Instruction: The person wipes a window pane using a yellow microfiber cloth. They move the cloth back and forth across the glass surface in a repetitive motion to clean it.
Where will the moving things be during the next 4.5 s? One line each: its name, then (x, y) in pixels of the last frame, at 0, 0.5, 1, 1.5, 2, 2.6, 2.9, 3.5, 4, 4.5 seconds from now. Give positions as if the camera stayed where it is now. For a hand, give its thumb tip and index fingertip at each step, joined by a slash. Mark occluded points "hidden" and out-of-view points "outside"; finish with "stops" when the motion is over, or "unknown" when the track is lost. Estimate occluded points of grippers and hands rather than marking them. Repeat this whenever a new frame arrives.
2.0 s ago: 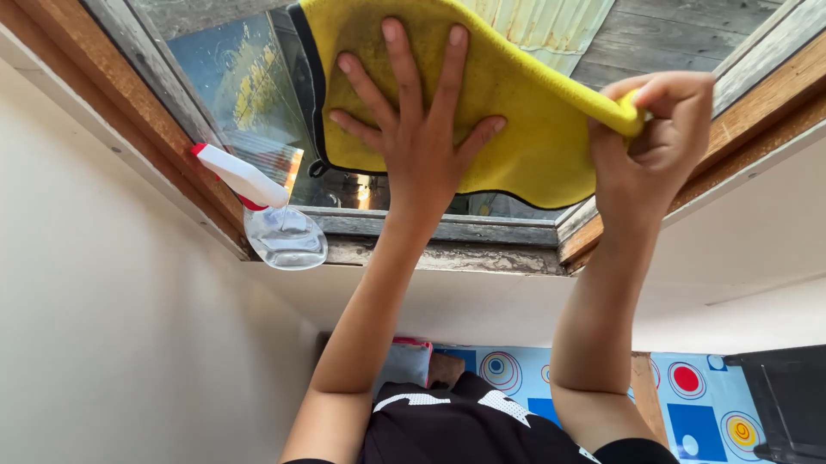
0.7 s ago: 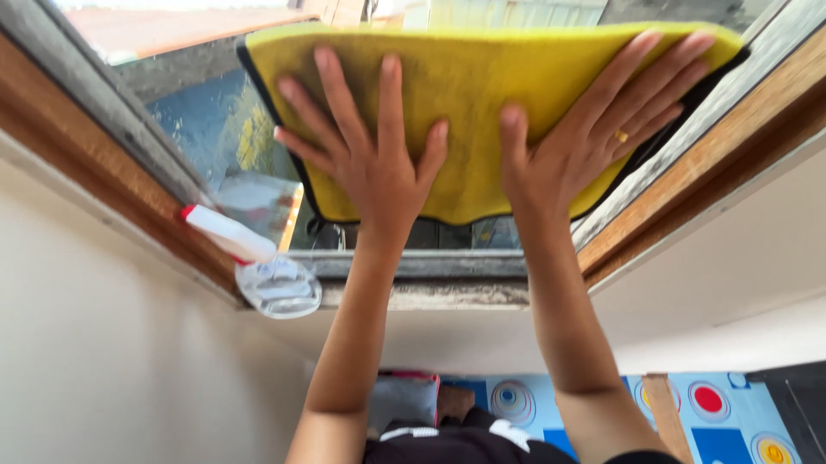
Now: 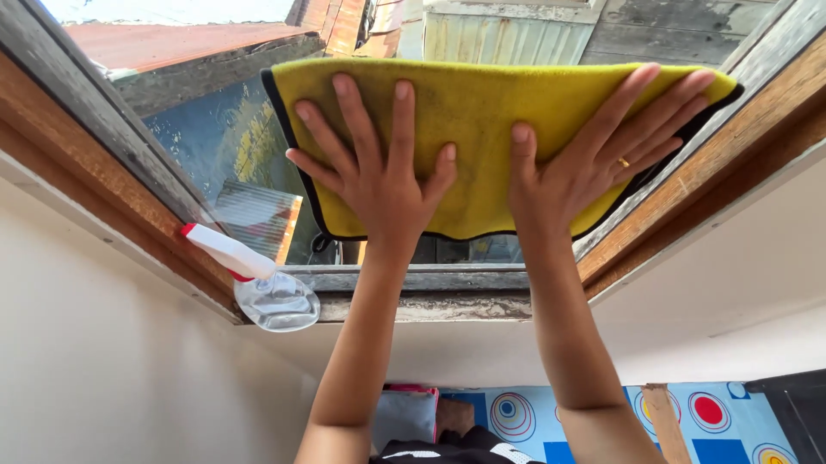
yellow microfiber cloth: (483, 147) (476, 219) (498, 181) (496, 219) (523, 159) (486, 229) (491, 199) (467, 254) (470, 191) (457, 236)
left hand: (453, 142)/(400, 89) (454, 218)/(423, 174) (476, 179)/(435, 125) (476, 214)/(440, 168) (487, 149)/(428, 98) (465, 230)/(431, 188) (465, 197)/(425, 148) (444, 252)/(418, 221) (435, 184)/(390, 146) (429, 232)/(392, 201)
right hand: (520, 131)/(656, 79) (501, 208)/(606, 175) (534, 168)/(649, 120) (520, 204)/(612, 168) (561, 145)/(682, 91) (523, 219)/(600, 185) (520, 189)/(636, 150) (495, 248)/(575, 216) (517, 174)/(622, 140) (497, 221)/(570, 199)

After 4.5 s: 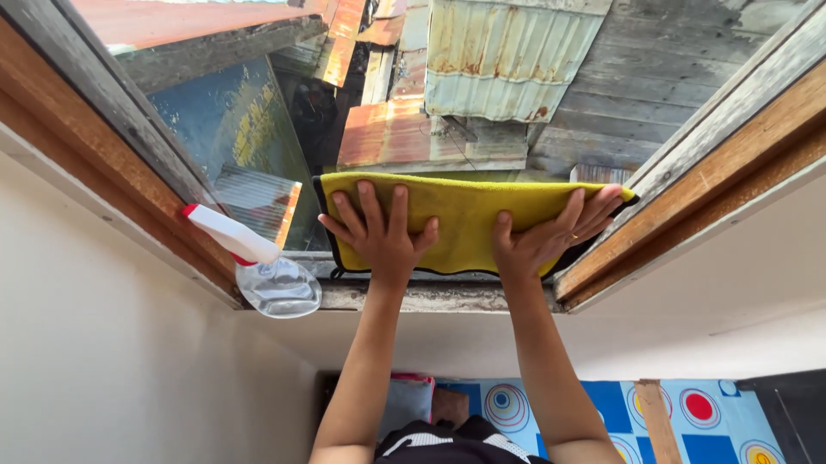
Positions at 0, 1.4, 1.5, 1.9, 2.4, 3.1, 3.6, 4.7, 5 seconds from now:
yellow microfiber cloth: (466, 224) (434, 210) (430, 204) (425, 161) (430, 196) (440, 199) (433, 123) (433, 167) (463, 149)
left hand: (437, 219)/(400, 186) (406, 202)/(362, 158) (404, 196)/(357, 151) (389, 158)/(324, 103) (400, 189)/(345, 144) (405, 191)/(359, 155) (398, 115)/(333, 56) (410, 142)/(355, 91) (440, 145)/(377, 90)
right hand: (507, 210)/(584, 189) (461, 202)/(543, 164) (457, 194)/(549, 153) (450, 153)/(557, 95) (456, 187)/(546, 136) (476, 189)/(554, 157) (460, 105)/(603, 42) (453, 152)/(502, 97) (497, 135)/(600, 81)

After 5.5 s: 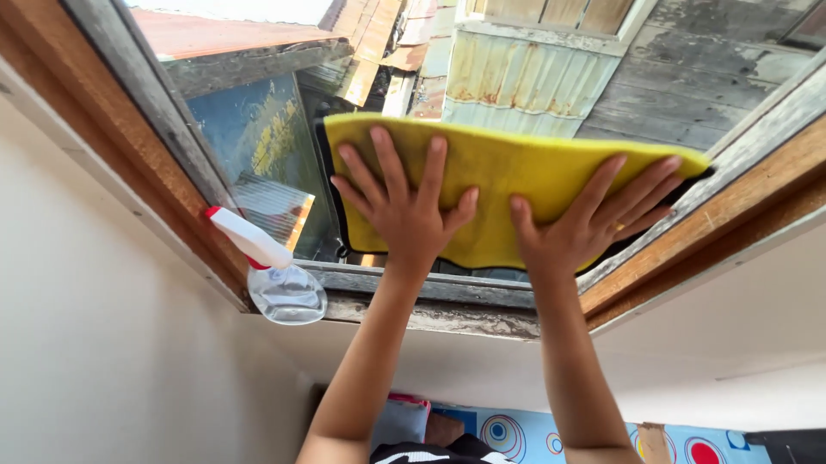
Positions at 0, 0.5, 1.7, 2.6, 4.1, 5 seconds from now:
yellow microfiber cloth: (498, 198) (532, 162) (529, 199) (527, 204) (512, 226) (535, 186)
left hand: (479, 187)/(435, 139) (513, 154)/(462, 90) (507, 189)/(463, 140) (500, 204)/(460, 146) (492, 216)/(452, 175) (516, 186)/(453, 127)
right hand: (513, 198)/(624, 161) (555, 166)/(696, 119) (565, 196)/(664, 165) (555, 200)/(660, 155) (544, 223)/(635, 198) (562, 183)/(693, 145)

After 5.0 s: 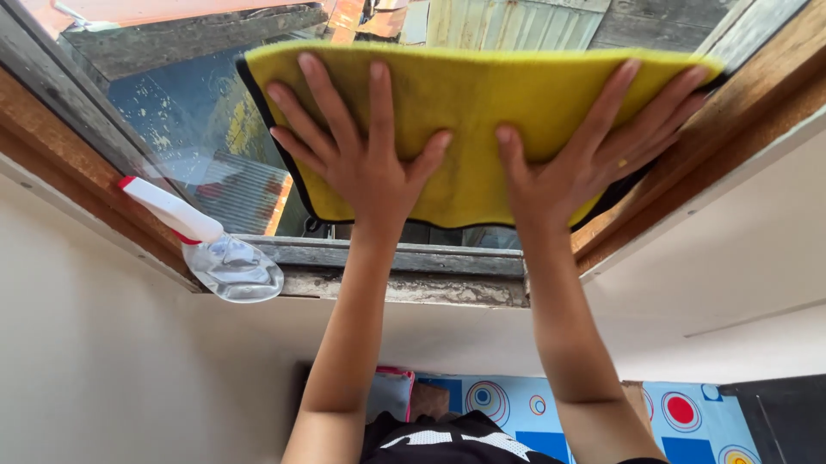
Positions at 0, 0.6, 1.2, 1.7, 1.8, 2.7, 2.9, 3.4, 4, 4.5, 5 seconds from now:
yellow microfiber cloth: (471, 135) (459, 193) (453, 238) (458, 178) (456, 181) (447, 215) (459, 176) (461, 171) (448, 227) (462, 162) (460, 179)
left hand: (455, 137)/(375, 70) (455, 186)/(386, 140) (443, 232)/(403, 187) (435, 170)/(388, 112) (428, 173)/(382, 118) (420, 204)/(387, 158) (428, 159)/(381, 110) (433, 156)/(387, 107) (423, 216)/(396, 175) (428, 154)/(381, 91) (429, 165)/(390, 120)
right hand: (501, 130)/(634, 76) (489, 185)/(577, 150) (472, 229)/(544, 201) (497, 168)/(599, 126) (494, 171)/(591, 129) (481, 207)/(563, 174) (499, 156)/(608, 128) (508, 149)/(611, 121) (477, 216)/(555, 188) (510, 141)/(628, 87) (505, 162)/(611, 134)

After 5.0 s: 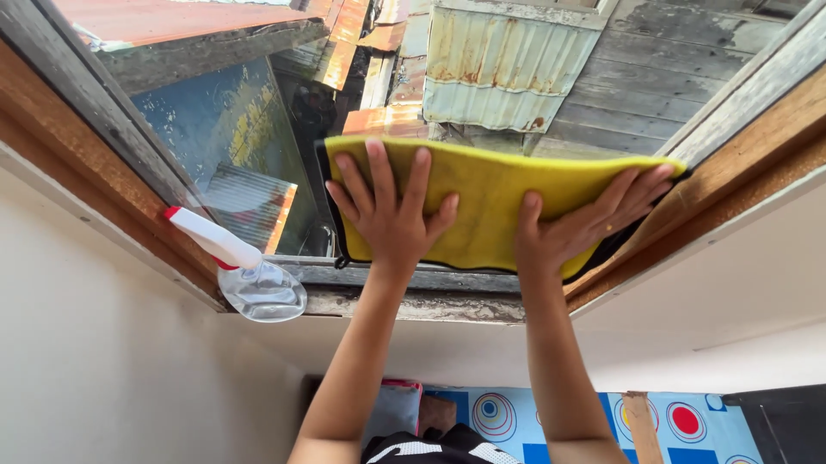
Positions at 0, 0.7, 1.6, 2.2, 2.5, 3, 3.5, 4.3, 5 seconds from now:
yellow microfiber cloth: (490, 209) (492, 206) (485, 221) (478, 243) (477, 241) (494, 192) (458, 252) (460, 224) (474, 205)
left hand: (457, 193)/(423, 152) (458, 193)/(422, 142) (450, 210)/(419, 167) (446, 233)/(425, 196) (443, 231)/(419, 194) (456, 177)/(425, 125) (428, 242)/(404, 205) (426, 218)/(397, 175) (433, 190)/(402, 147)
right hand: (534, 193)/(638, 171) (532, 184)/(646, 154) (527, 208)/(627, 179) (516, 232)/(597, 209) (515, 226)/(604, 202) (533, 171)/(663, 139) (483, 244)/(573, 219) (492, 217)/(591, 187) (516, 195)/(627, 171)

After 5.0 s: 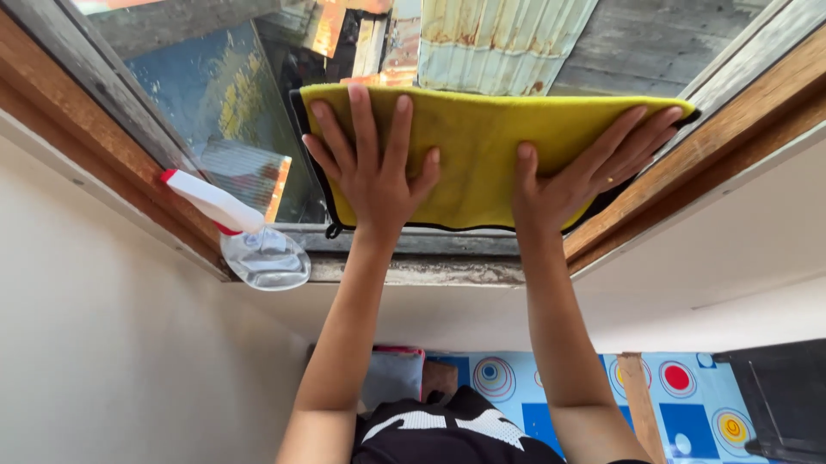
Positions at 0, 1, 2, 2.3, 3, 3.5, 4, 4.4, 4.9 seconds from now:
yellow microfiber cloth: (480, 160) (485, 159) (489, 156) (494, 139) (476, 185) (478, 167) (475, 173) (477, 155) (481, 165)
left hand: (437, 147)/(404, 100) (446, 150)/(415, 93) (449, 146)/(414, 96) (444, 130)/(397, 75) (439, 175)/(407, 127) (437, 158)/(400, 104) (433, 158)/(403, 107) (438, 138)/(404, 82) (439, 149)/(404, 97)
right hand: (525, 147)/(644, 116) (523, 151)/(638, 108) (524, 148)/(658, 116) (539, 121)/(686, 89) (505, 171)/(622, 141) (517, 153)/(632, 116) (513, 152)/(634, 116) (514, 139)/(641, 98) (516, 138)/(648, 102)

